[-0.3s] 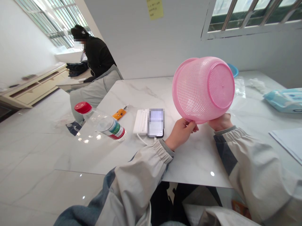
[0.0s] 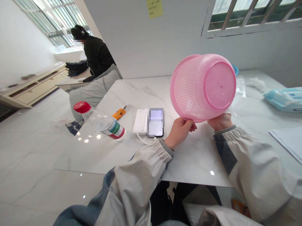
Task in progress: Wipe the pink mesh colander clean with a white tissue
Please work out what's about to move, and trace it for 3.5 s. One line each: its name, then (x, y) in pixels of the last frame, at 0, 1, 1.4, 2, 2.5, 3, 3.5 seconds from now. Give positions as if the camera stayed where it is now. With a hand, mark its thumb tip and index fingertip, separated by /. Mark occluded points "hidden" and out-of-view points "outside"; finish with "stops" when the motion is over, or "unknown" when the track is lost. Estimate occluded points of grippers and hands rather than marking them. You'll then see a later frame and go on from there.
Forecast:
pink mesh colander: (203, 88) (204, 88) (205, 88) (204, 88) (201, 89) (202, 88) (188, 89)
left hand: (193, 121)/(196, 128) (194, 122)/(197, 129) (195, 123)/(197, 129) (196, 123)/(198, 130) (197, 122)/(198, 130) (198, 122)/(199, 130) (202, 121)/(200, 128)
right hand: (222, 99)/(215, 94) (221, 100)/(219, 91) (221, 100)/(218, 92) (221, 100)/(214, 94) (221, 99)/(213, 95) (222, 99)/(213, 94) (204, 104)/(199, 110)

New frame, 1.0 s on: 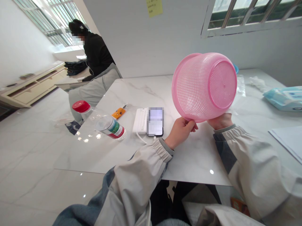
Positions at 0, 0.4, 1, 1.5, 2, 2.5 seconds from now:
pink mesh colander: (204, 87) (204, 87) (204, 87) (201, 88) (202, 87) (188, 88)
left hand: (194, 122)/(197, 128) (195, 122)/(197, 129) (196, 122)/(198, 129) (197, 121)/(198, 129) (198, 122)/(199, 129) (202, 121)/(200, 127)
right hand: (221, 100)/(218, 90) (220, 100)/(218, 91) (221, 100)/(214, 93) (220, 99)/(212, 94) (222, 99)/(212, 93) (204, 103)/(199, 109)

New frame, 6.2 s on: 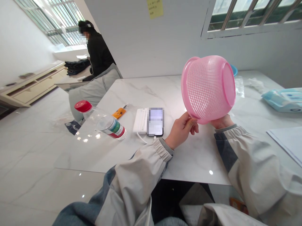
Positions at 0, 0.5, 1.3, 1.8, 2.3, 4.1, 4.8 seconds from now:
pink mesh colander: (208, 89) (204, 90) (204, 90) (204, 90) (203, 91) (200, 87) (240, 69)
left hand: (197, 117)/(195, 123) (199, 121)/(197, 125) (192, 113)/(192, 119) (198, 117)/(196, 122) (201, 121)/(198, 126) (200, 120)/(199, 131) (201, 125)/(198, 114)

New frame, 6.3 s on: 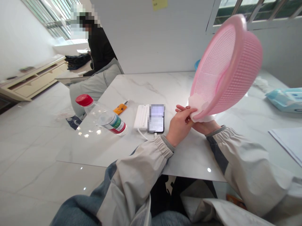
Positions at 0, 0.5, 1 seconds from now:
pink mesh colander: (226, 70) (212, 75) (206, 96)
white tissue: (198, 106) (195, 116) (176, 112)
left hand: (195, 117)/(198, 110) (189, 108)/(191, 109) (175, 102)/(180, 103)

